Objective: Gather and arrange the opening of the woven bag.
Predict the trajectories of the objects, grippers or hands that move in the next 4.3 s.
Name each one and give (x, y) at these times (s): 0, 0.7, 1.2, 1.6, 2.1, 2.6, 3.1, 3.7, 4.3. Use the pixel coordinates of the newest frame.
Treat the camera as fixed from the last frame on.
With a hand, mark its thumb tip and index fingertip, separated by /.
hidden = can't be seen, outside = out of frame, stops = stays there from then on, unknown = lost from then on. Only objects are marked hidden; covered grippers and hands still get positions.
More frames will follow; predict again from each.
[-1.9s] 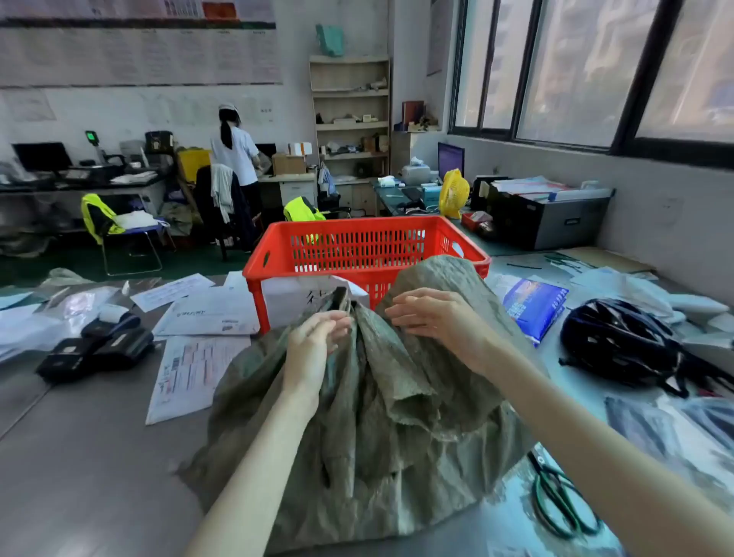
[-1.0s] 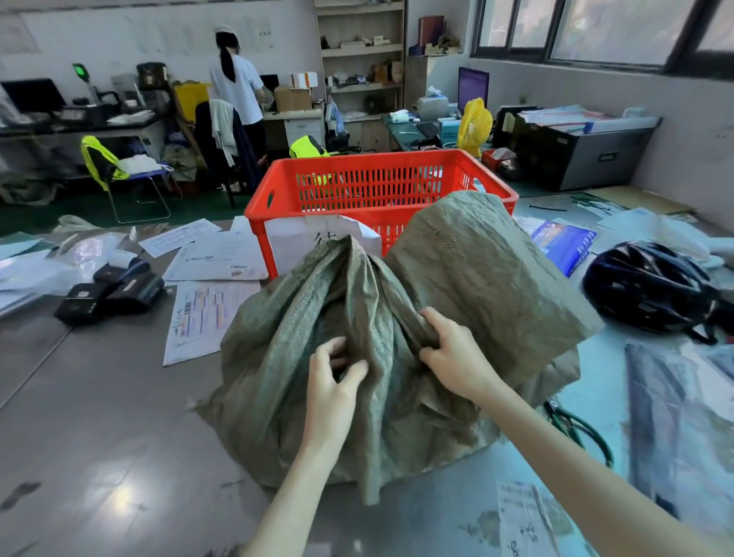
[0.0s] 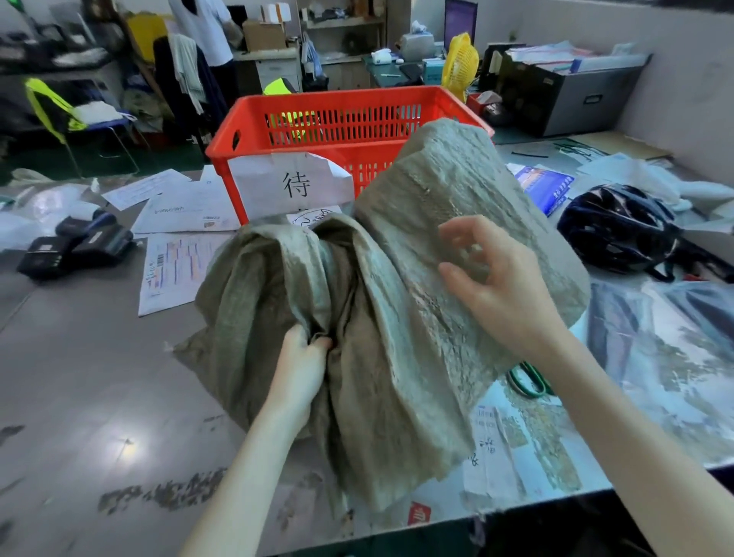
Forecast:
gray-green woven bag: (378, 310) (366, 326) (380, 328) (376, 331) (378, 328) (378, 325) (378, 331) (369, 334) (368, 338)
left hand: (330, 338)/(342, 316) (351, 345)/(381, 338) (382, 351)/(395, 346) (396, 378)/(407, 363) (348, 318)/(364, 324) (317, 331)/(348, 340) (333, 362)/(342, 343) (341, 345)/(362, 352) (346, 367)/(355, 366)
right hand: (443, 266)/(440, 234) (415, 360)/(400, 318) (401, 393)/(426, 399) (384, 324)/(390, 299) (373, 384)/(378, 376) (420, 349)/(427, 327) (360, 367)/(365, 329) (363, 367)/(362, 361) (378, 372)/(383, 331)

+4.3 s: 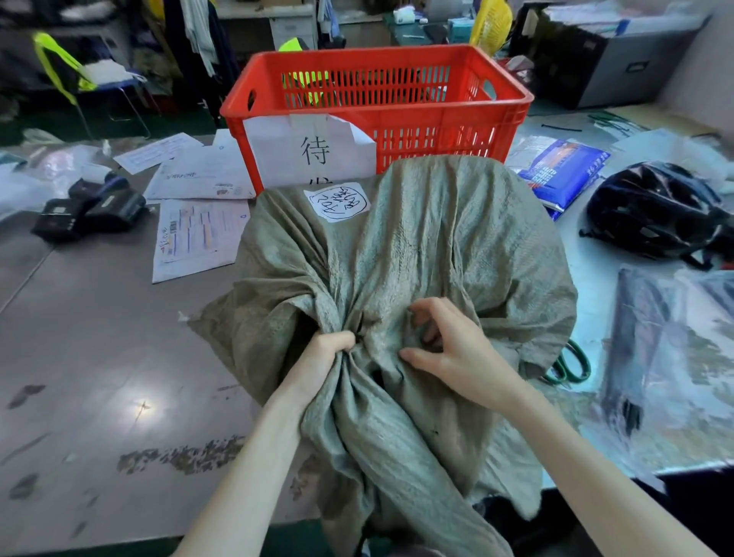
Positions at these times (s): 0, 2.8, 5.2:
right hand: (399, 351)/(405, 309) (475, 310)/(482, 286) (485, 316)/(472, 310)

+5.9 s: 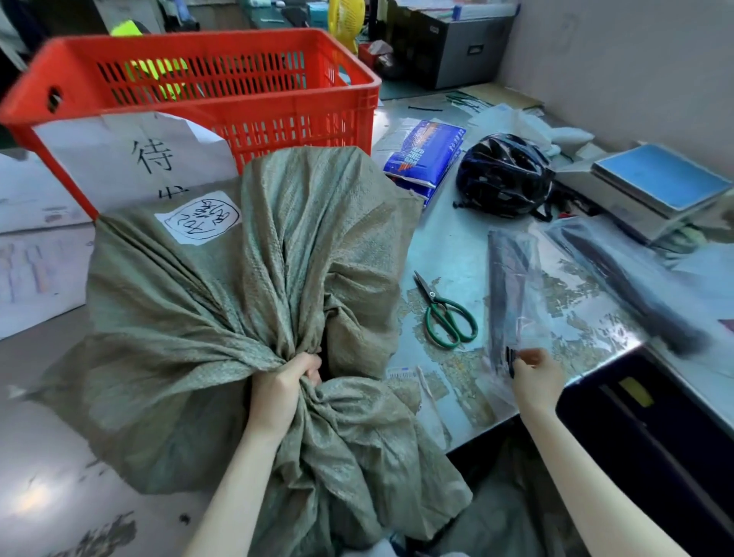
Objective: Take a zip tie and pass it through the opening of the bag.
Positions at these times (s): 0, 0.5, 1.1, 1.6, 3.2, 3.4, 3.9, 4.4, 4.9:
gray-green woven bag: (258, 327) (253, 331) (256, 330) (254, 334) (270, 337) (266, 339) (271, 342) (271, 312) (271, 312)
black zip tie: hidden hidden (498, 352) (467, 316) (419, 358) (386, 363) (289, 376) (168, 391) (145, 367)
left hand: (317, 361)/(301, 384) (314, 363)/(303, 388) (316, 364)/(300, 389) (316, 362)/(304, 390) (244, 412)/(263, 409) (246, 396)/(276, 405) (209, 411)/(225, 421) (78, 401)/(86, 420) (134, 365)/(144, 345)
right hand: (521, 363)/(517, 356) (513, 374)/(514, 366) (498, 351)/(496, 351) (465, 326)/(460, 311) (341, 372)/(344, 373) (333, 371)/(344, 370) (347, 358)/(356, 370) (391, 325)/(392, 332) (357, 314)/(347, 311)

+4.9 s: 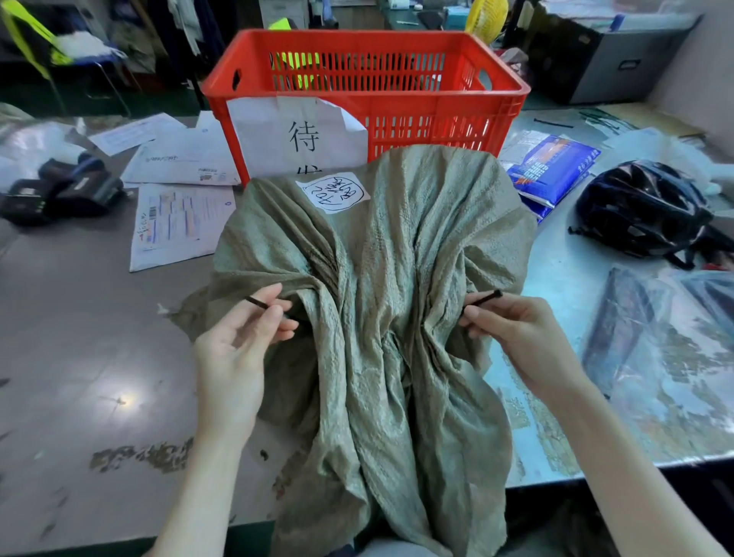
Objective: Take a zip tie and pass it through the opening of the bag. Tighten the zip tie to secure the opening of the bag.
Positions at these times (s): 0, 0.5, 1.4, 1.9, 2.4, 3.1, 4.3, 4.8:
black zip tie: (281, 314) (319, 258) (380, 197) (389, 195) (386, 198) (381, 206) (409, 180) (420, 170)
left hand: (274, 310)/(284, 295) (302, 243)/(312, 254) (373, 196)/(386, 200) (377, 208)/(370, 219) (377, 209)/(370, 221) (375, 210)/(372, 213) (386, 226)/(383, 229) unknown
right hand: (467, 317)/(460, 310) (492, 250)/(488, 256) (418, 192)/(415, 185) (410, 203)/(406, 203) (405, 207)/(402, 209) (394, 211)/(390, 216) (443, 134)/(454, 125) unknown

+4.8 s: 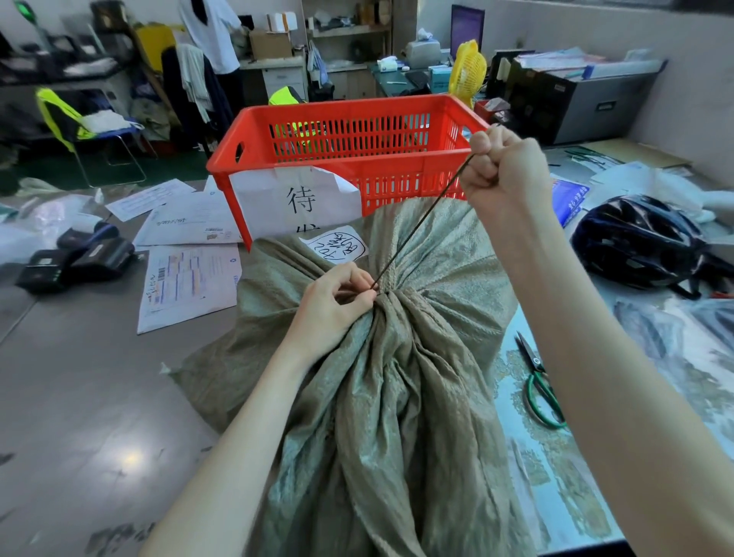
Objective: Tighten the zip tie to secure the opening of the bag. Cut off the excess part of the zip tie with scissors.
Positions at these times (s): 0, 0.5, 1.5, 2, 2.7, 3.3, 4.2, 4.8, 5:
black zip tie: (408, 232) (417, 222) (348, 233) (263, 274) (263, 323) (268, 324) (265, 319) (253, 254) (261, 235)
green-handled scissors: (540, 385) (540, 385) (540, 385) (540, 385) (540, 385) (541, 382) (552, 314) (396, 334) (367, 367)

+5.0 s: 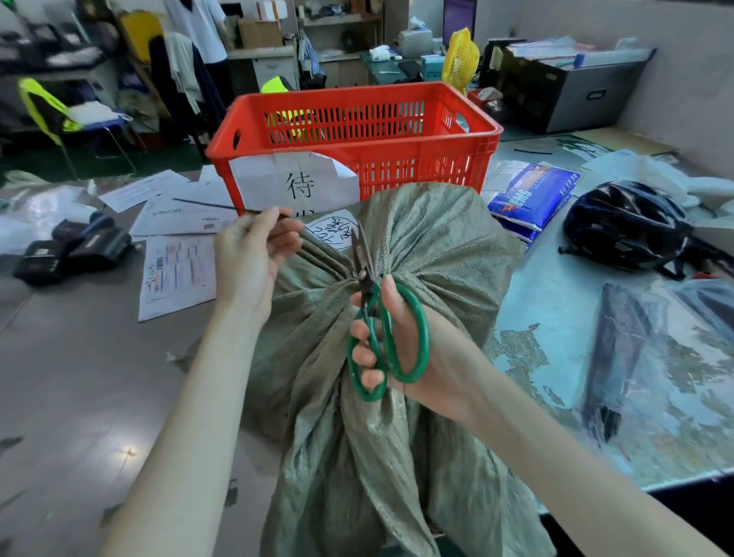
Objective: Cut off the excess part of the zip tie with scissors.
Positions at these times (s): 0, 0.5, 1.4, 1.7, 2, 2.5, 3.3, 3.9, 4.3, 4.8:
black zip tie: (266, 214) (276, 204) (267, 222) (265, 226) (293, 227) (386, 268) (402, 293) (417, 302) (355, 314) (190, 424)
green-handled scissors: (378, 316) (369, 319) (369, 319) (374, 322) (431, 300) (546, 288) (530, 373) (519, 390) stops
left hand: (275, 212)/(290, 216) (281, 202)/(300, 206) (269, 219)/(289, 226) (265, 222)/(284, 228) (285, 218)/(302, 229) (389, 239)/(398, 267) (413, 267)/(428, 285) (424, 299)/(429, 315) (344, 346)/(351, 355) (152, 519)/(173, 515)
right hand: (377, 279)/(352, 300) (410, 271)/(331, 314) (381, 276)/(344, 308) (384, 279)/(347, 307) (425, 267)/(397, 278) (524, 289)/(534, 281) (538, 372)/(529, 368) (447, 253)/(438, 265) (373, 263)/(380, 288) (210, 344)/(228, 365)

